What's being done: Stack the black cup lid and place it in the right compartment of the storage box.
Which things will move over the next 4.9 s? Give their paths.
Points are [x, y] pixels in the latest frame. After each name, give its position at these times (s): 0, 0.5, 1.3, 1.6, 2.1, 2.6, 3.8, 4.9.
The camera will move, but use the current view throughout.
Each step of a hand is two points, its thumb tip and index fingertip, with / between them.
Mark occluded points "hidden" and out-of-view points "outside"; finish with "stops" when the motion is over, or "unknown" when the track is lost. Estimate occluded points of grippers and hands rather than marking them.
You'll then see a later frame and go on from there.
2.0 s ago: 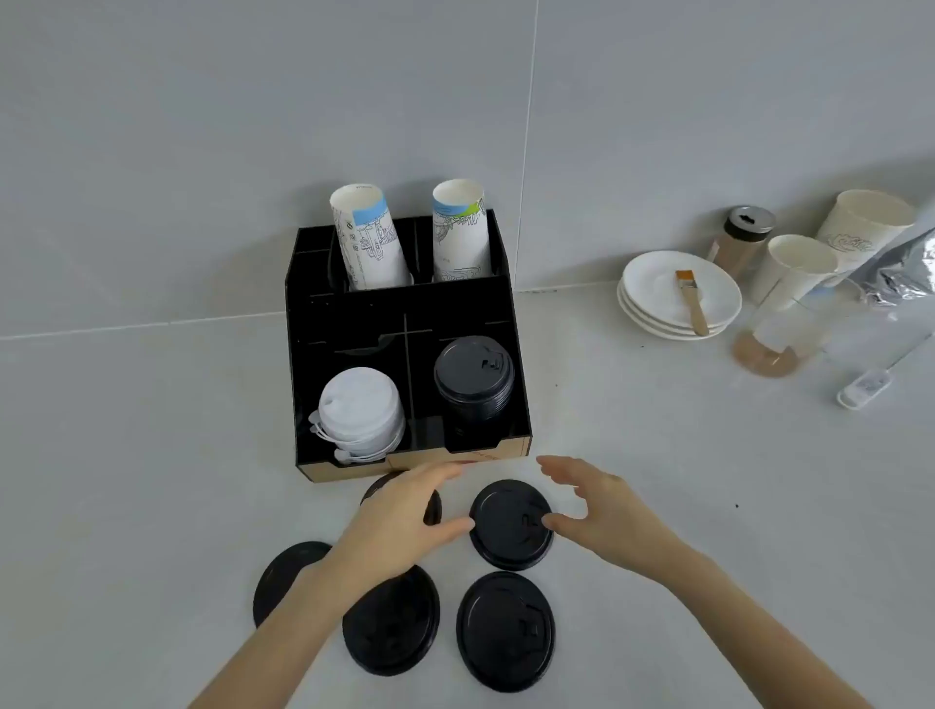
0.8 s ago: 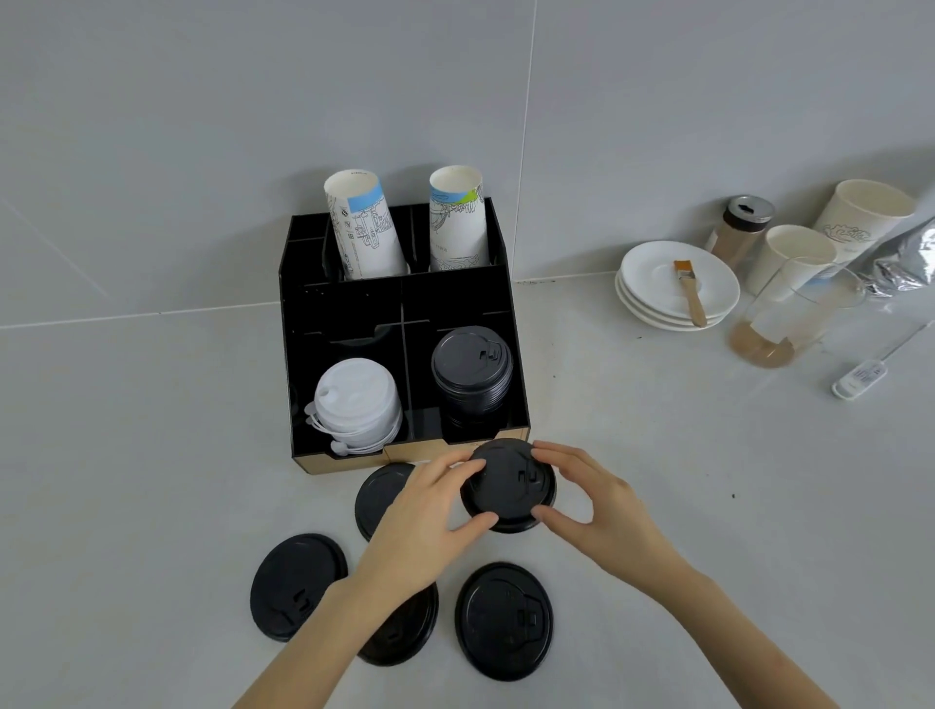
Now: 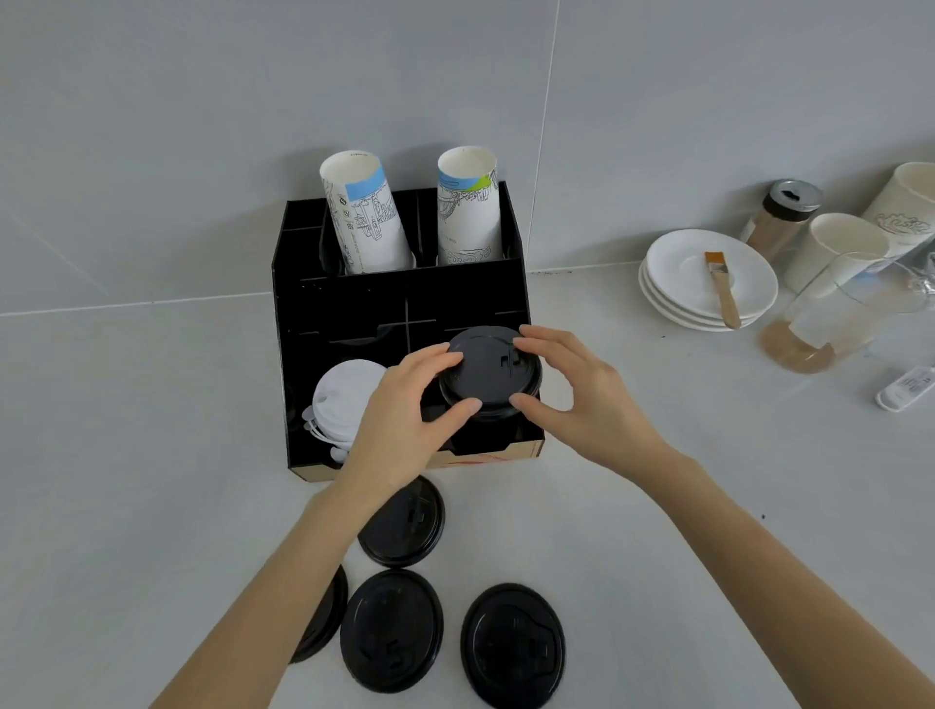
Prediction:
black cup lid: [400, 519] [400, 519] [400, 519] [400, 519] [395, 522] [396, 520] [474, 393] [481, 359]
left hand: [476, 398]/[464, 347] [471, 385]/[460, 341] [427, 419]/[421, 371] [387, 484]/[382, 432] [375, 541]/[361, 481] [383, 544]/[366, 483] [460, 426]/[444, 366] [467, 386]/[452, 340]
right hand: [511, 393]/[509, 337] [501, 391]/[503, 337] [489, 414]/[483, 359] [449, 477]/[436, 423] [422, 539]/[418, 474] [422, 536]/[416, 476] [497, 422]/[499, 356] [503, 384]/[505, 333]

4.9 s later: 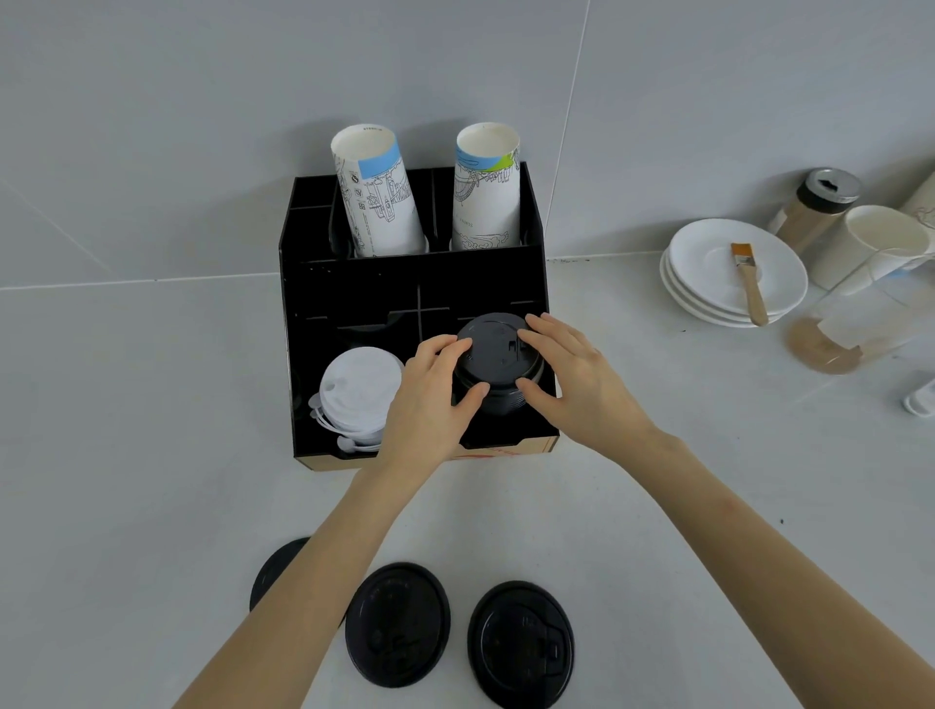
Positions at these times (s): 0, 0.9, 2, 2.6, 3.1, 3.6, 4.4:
black cup lid: [522, 645] [522, 645] [528, 621] [517, 510] [499, 384] [500, 342] [497, 350]
left hand: [480, 379]/[466, 330] [503, 613]/[494, 535] [518, 656]/[518, 564] [505, 545]/[495, 463] [486, 420]/[478, 355] [488, 371]/[478, 319] [477, 391]/[469, 336]
right hand: [519, 378]/[522, 325] [556, 580]/[551, 505] [552, 661]/[544, 578] [539, 546]/[532, 473] [526, 416]/[527, 356] [524, 367]/[521, 318] [517, 380]/[517, 321]

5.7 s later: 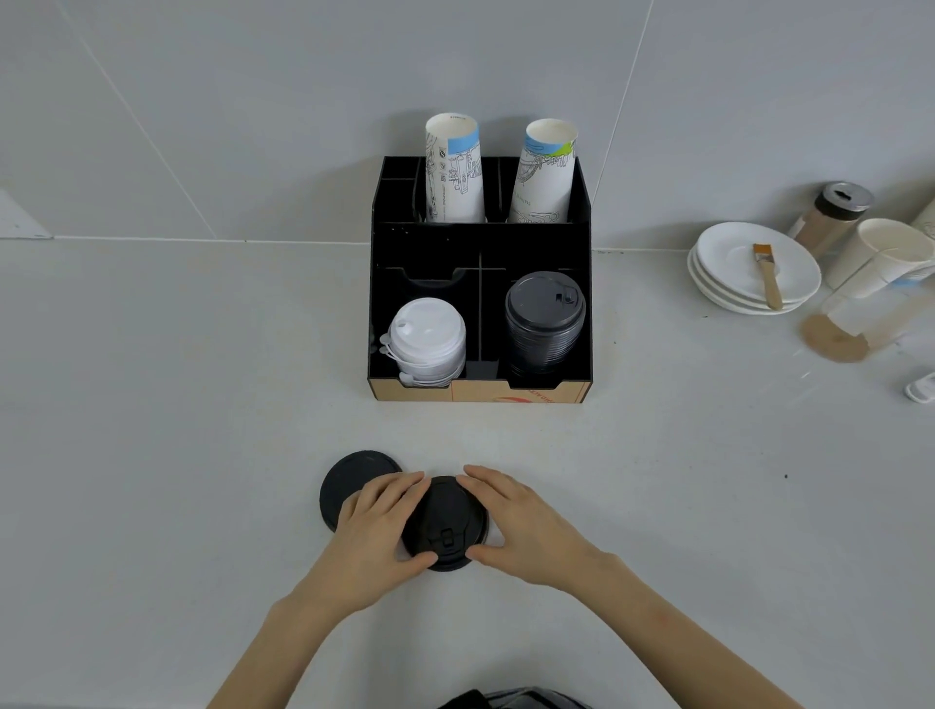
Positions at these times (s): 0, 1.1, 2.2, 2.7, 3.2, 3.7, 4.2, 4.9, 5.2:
black cup lid: [444, 523] [494, 492] [530, 376] [550, 308] [549, 300] stops
left hand: [438, 555]/[433, 466] [491, 513]/[478, 443] [526, 403]/[510, 335] [544, 331]/[529, 272] [546, 321]/[529, 272] [541, 321]/[525, 273] [542, 329]/[526, 279] [541, 328]/[529, 276] [525, 331]/[512, 280]
right hand: [463, 542]/[455, 466] [498, 518]/[502, 451] [545, 406]/[556, 340] [564, 331]/[577, 272] [561, 323]/[571, 271] [557, 323]/[566, 276] [558, 332]/[569, 282] stops

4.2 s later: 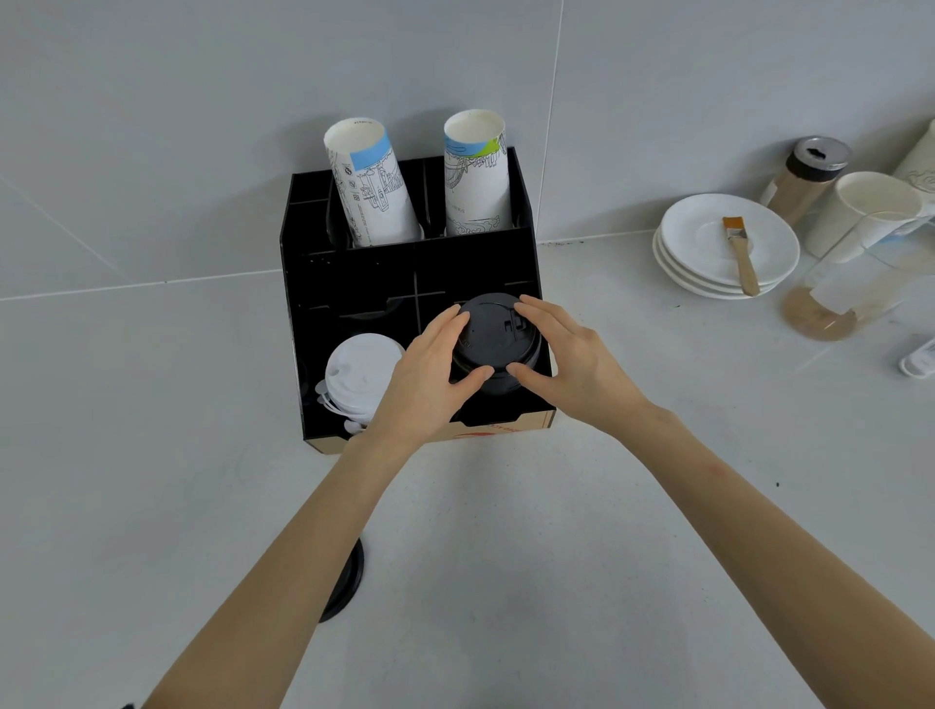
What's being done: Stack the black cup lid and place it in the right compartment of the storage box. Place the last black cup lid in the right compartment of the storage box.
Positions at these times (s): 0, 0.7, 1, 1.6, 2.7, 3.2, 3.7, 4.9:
black cup lid: [318, 573] [318, 573] [318, 573] [318, 573] [327, 576] [351, 568] [391, 521] [498, 330]
left hand: [490, 362]/[467, 305] [489, 363]/[469, 302] [469, 370]/[448, 311] [346, 481]/[327, 424] [323, 613]/[285, 533] [337, 622]/[320, 524] [391, 550]/[357, 480] [496, 354]/[457, 291]
right hand: [508, 365]/[514, 304] [506, 367]/[514, 302] [501, 367]/[506, 301] [402, 487]/[389, 426] [329, 610]/[317, 524] [359, 600]/[359, 510] [403, 550]/[406, 471] [510, 352]/[510, 288]

